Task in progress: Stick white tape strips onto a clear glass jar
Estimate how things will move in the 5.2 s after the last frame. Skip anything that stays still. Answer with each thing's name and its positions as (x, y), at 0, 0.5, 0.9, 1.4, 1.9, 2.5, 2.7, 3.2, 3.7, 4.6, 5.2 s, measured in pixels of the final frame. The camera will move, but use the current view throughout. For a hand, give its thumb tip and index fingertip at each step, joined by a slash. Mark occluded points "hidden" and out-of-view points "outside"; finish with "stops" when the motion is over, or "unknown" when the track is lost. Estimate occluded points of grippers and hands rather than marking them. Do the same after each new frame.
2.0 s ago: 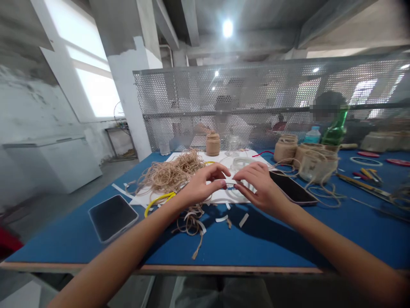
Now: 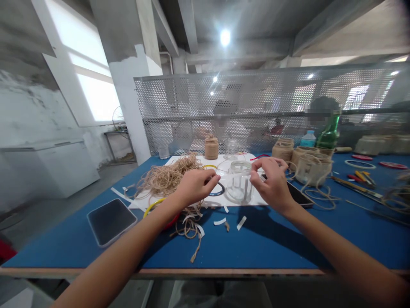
clear glass jar: (240, 181) (240, 181) (241, 178) (233, 177) (224, 174) (224, 174) (225, 173) (225, 173) (225, 172) (226, 172) (228, 168)
thin roll of white tape: (214, 188) (207, 190) (210, 196) (206, 198) (205, 203) (208, 204) (208, 203) (209, 203) (210, 203) (210, 202) (206, 184)
left hand: (219, 178)/(214, 183) (215, 178)/(216, 181) (212, 184)/(218, 186) (208, 179)/(212, 183) (218, 182)/(216, 188) (220, 182)/(216, 189) (221, 182)/(217, 190) (222, 181)/(217, 189) (222, 180)/(217, 188) (222, 180)/(217, 187) (215, 171)/(208, 177)
right hand: (253, 172)/(255, 175) (254, 164)/(253, 165) (229, 165)/(243, 171) (235, 162)/(236, 172) (235, 162)/(227, 172) (233, 175)/(225, 175) (234, 175)/(227, 174) (235, 175)/(229, 174) (233, 175)/(227, 175) (232, 175)/(229, 174) (236, 169)/(236, 171)

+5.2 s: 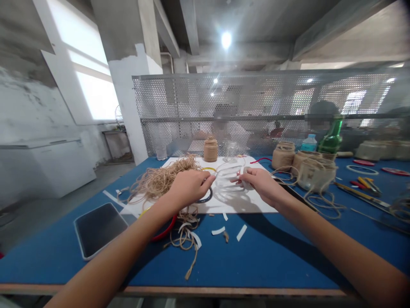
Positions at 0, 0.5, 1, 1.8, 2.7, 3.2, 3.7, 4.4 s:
thin roll of white tape: (203, 193) hidden hidden (215, 190) (216, 194) (211, 193) (207, 192) hidden
left hand: (214, 179)/(206, 184) (209, 174)/(206, 176) (224, 183)/(220, 184) (221, 176)/(220, 180) (220, 177)/(220, 184) (217, 177)/(214, 182) (214, 178)/(210, 182) (207, 176)/(208, 176)

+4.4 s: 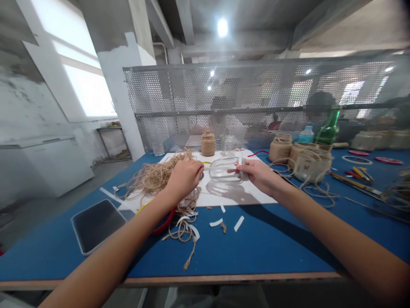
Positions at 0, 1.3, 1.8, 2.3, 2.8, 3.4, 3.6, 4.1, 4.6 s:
thin roll of white tape: hidden (193, 183) (195, 186) (194, 186) (193, 187) (186, 194) (187, 193) (192, 192) (192, 193)
left hand: (203, 169)/(204, 169) (203, 177)/(206, 163) (203, 179)/(212, 166) (200, 177)/(211, 165) (195, 174)/(206, 162) (200, 176)/(203, 159) (202, 175)/(205, 157) (207, 180)/(211, 164) (207, 185)/(205, 152)
right hand: (235, 167)/(236, 169) (237, 171)/(236, 171) (236, 173)/(233, 173) (240, 170)/(237, 171) (244, 166)/(241, 165) (248, 163)/(245, 161) (247, 165)/(245, 165) (249, 167)/(249, 167) (253, 164)/(250, 163)

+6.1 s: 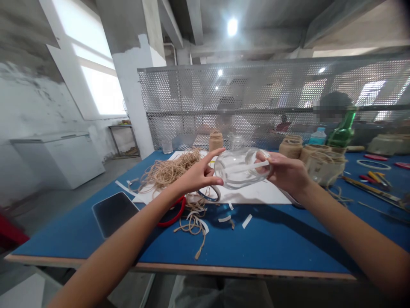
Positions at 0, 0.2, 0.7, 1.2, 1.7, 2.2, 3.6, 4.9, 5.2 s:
thin roll of white tape: (209, 192) (208, 189) (207, 189) (204, 191) (198, 186) (199, 188) (218, 182) (226, 167) (226, 167)
left hand: (227, 184)/(224, 151) (227, 185)/(224, 151) (222, 172)/(220, 149) (225, 187)/(223, 156) (209, 169)/(213, 163) (211, 170)/(214, 168) (230, 182)/(233, 187) (233, 186)/(237, 181) (232, 186)/(236, 179)
right hand: (268, 160)/(266, 160) (267, 161)/(266, 161) (274, 157)/(270, 158) (267, 162)/(266, 164) (255, 172)/(258, 174) (255, 170)/(251, 168) (242, 182)/(240, 179) (244, 175)/(245, 174) (245, 174)/(245, 172)

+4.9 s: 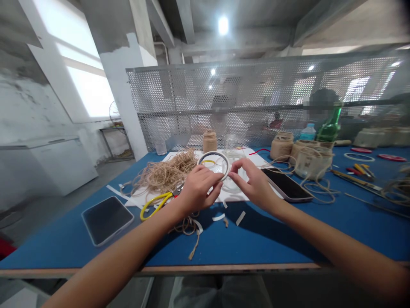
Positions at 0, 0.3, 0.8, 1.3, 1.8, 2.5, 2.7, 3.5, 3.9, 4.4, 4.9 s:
clear glass jar: (234, 170) (234, 170) (234, 170) (234, 170) (234, 171) (240, 175) (241, 173) (223, 176) stops
thin roll of white tape: (213, 167) (214, 166) (211, 181) (204, 193) (206, 194) (203, 197) (203, 192) hidden hidden hidden hidden
left hand: (221, 185)/(225, 180) (220, 185)/(224, 178) (215, 168)/(215, 173) (210, 181)/(219, 178) (209, 181)/(215, 187) (209, 185)/(214, 191) (208, 181)/(210, 188) (218, 177)/(214, 177) (219, 177)/(213, 179) (219, 176)/(215, 177) (219, 177)/(213, 180)
right hand: (231, 173)/(232, 173) (233, 172)/(232, 171) (241, 168)/(242, 170) (248, 156)/(249, 157) (241, 165)/(236, 161) (238, 164)/(249, 177) (242, 161)/(245, 176) (230, 169)/(222, 172) (228, 176)/(220, 172) (231, 182)/(220, 172) (227, 177)/(219, 170)

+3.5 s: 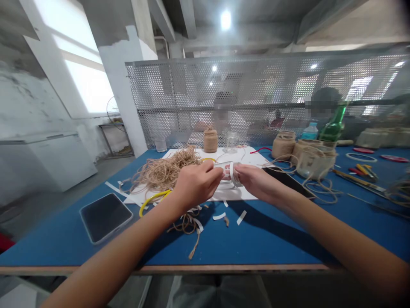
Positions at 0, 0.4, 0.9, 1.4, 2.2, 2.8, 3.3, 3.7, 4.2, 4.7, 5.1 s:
clear glass jar: (226, 175) (226, 174) (226, 175) (227, 175) (225, 175) (225, 175) (228, 174) (229, 170) (227, 169) (227, 164) (225, 164)
left hand: (221, 176)/(216, 176) (222, 176)/(215, 177) (222, 175)/(217, 175) (222, 175)/(215, 178) (214, 176)/(211, 181) (215, 177)/(212, 181) (217, 174)/(206, 176) (207, 163)/(204, 167) (202, 163)/(198, 164) stops
right hand: (233, 167)/(225, 171) (232, 175)/(223, 170) (234, 181)/(223, 170) (230, 176)/(221, 169) (229, 177)/(222, 167) (229, 177)/(221, 167) (234, 172)/(230, 167) (239, 167)/(237, 163) (238, 166)/(235, 162) (241, 164)/(239, 158) (240, 165)/(234, 159)

